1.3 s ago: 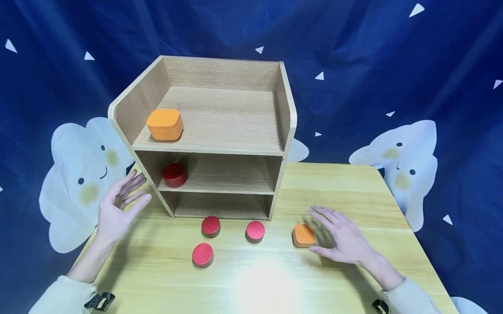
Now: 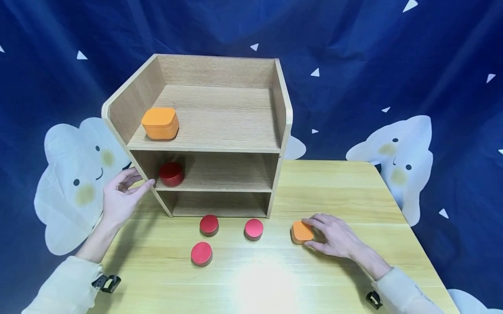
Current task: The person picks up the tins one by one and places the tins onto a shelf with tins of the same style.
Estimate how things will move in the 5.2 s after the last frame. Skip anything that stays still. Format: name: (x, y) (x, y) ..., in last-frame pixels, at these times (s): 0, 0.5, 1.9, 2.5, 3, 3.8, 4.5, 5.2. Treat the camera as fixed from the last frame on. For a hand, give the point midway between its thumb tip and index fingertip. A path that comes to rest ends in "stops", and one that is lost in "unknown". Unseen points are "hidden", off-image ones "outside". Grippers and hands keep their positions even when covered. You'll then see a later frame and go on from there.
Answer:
orange square tin: (303, 231) (302, 231) (279, 230) (259, 229) (245, 219) (224, 196) (207, 170) (201, 144)
right hand: (303, 234) (302, 234) (280, 234) (259, 232) (244, 221) (224, 200) (206, 171) (200, 146)

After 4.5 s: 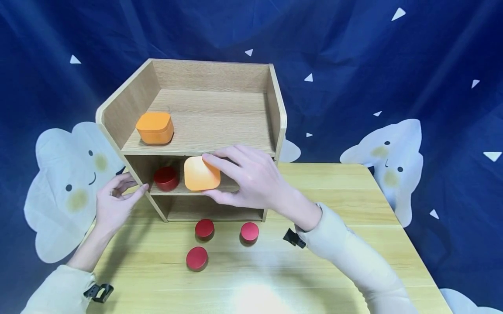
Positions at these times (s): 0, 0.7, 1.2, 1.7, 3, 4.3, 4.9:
orange square tin: (202, 174) (195, 148) (190, 137) (190, 134) (188, 129) stops
right hand: (201, 175) (195, 150) (190, 136) (189, 133) (187, 129) (215, 184) (227, 208)

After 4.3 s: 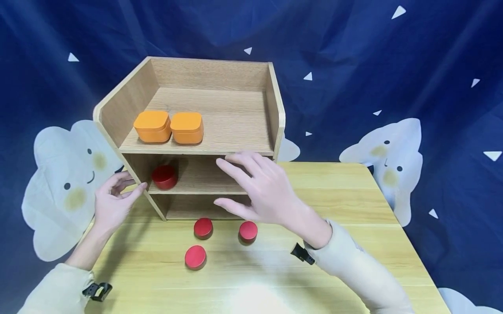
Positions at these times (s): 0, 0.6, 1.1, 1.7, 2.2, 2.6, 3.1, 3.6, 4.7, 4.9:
right hand: (213, 182) (225, 207) (229, 230) (241, 234) (244, 234) (244, 233) (243, 235) (243, 235) (235, 240) (233, 239)

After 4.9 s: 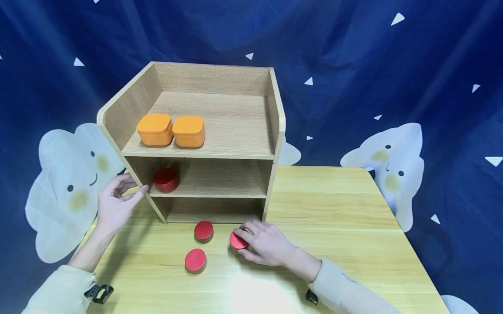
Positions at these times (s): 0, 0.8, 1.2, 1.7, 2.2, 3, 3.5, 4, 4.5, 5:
red round tin: (240, 239) (230, 231) (222, 227) (211, 214) (202, 203) (193, 191) (190, 184) (190, 182) stops
right hand: (234, 243) (225, 236) (217, 230) (207, 217) (198, 205) (187, 193) (184, 186) (184, 182) stops

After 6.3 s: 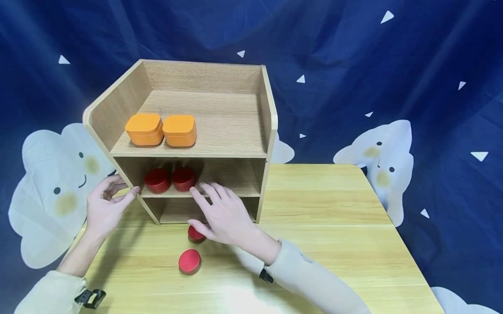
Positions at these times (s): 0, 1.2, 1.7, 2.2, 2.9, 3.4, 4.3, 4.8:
red round tin: (196, 232) (196, 232) (196, 232) (197, 231) (198, 232) (199, 235) (205, 238) (206, 236)
right hand: (188, 206) (192, 238) (191, 234) (190, 235) (191, 236) (192, 239) (199, 242) (199, 240)

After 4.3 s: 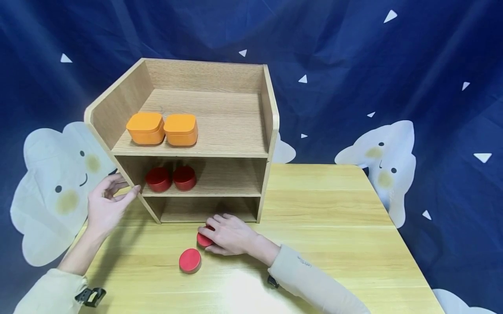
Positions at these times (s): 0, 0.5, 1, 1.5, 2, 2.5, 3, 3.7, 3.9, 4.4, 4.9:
red round tin: (206, 237) (207, 236) (207, 233) (208, 227) (208, 220) (206, 209) (208, 199) (208, 188) (208, 187) (209, 183) (208, 180)
right hand: (200, 241) (200, 239) (201, 237) (201, 230) (201, 222) (199, 211) (201, 200) (199, 189) (200, 188) (201, 183) (200, 180)

